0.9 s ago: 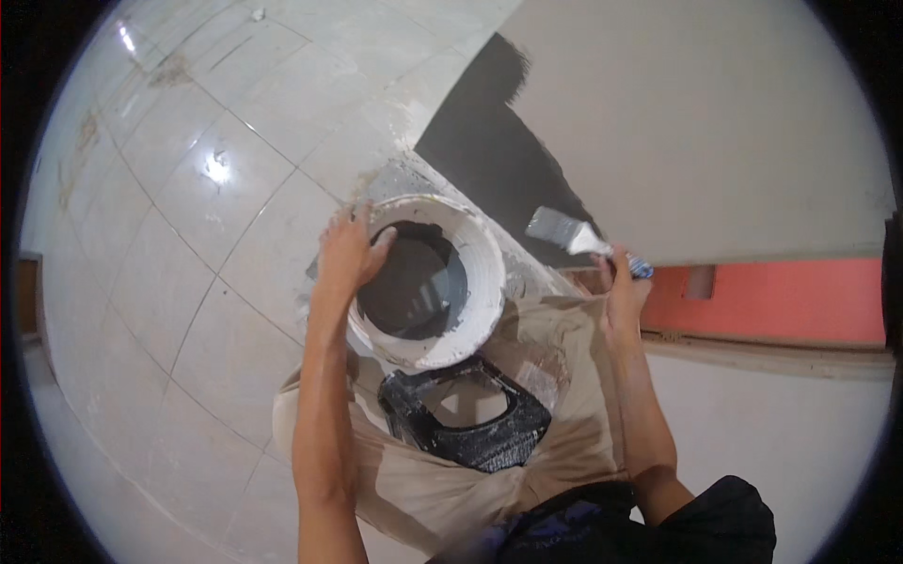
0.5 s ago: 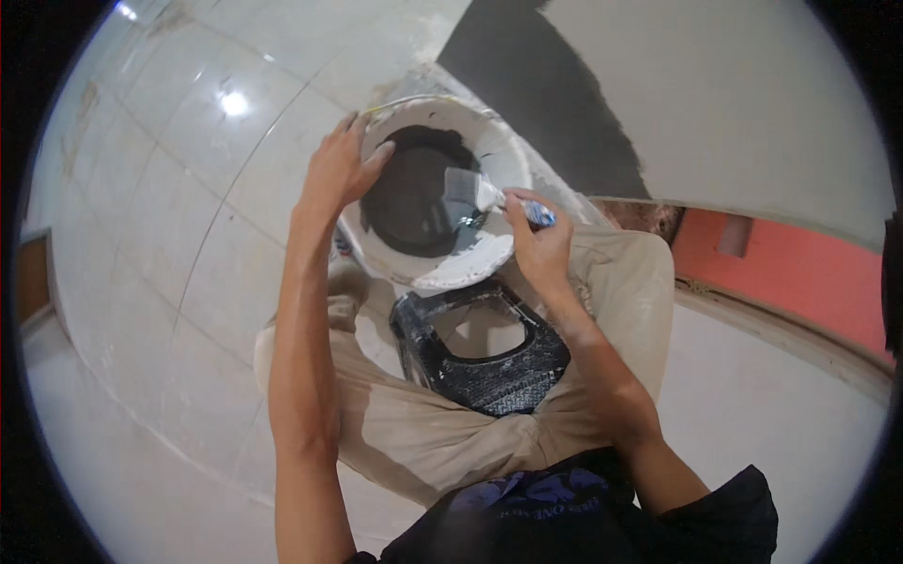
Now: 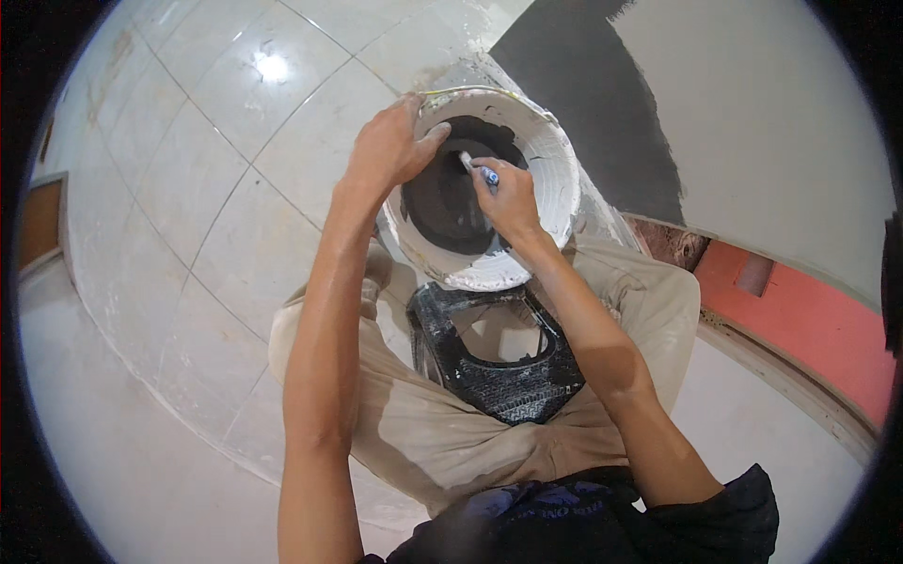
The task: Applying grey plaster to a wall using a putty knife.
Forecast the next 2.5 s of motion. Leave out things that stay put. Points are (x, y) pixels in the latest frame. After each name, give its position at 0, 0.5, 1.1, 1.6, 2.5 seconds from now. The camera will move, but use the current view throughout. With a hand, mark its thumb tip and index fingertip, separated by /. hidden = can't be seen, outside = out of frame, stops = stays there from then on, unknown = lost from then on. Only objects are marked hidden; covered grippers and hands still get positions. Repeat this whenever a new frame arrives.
paintbrush with blue-and-white handle: (473, 166) (559, 180) (531, 261) (543, 245) (526, 250)
left hand: (445, 129)/(419, 98) (443, 132)/(418, 92) (433, 155)/(408, 98) (425, 153)/(401, 96) unknown
right hand: (476, 172)/(476, 163) (560, 195)/(560, 180) (534, 272)/(534, 260) (543, 277)/(549, 252) (532, 270)/(527, 256)

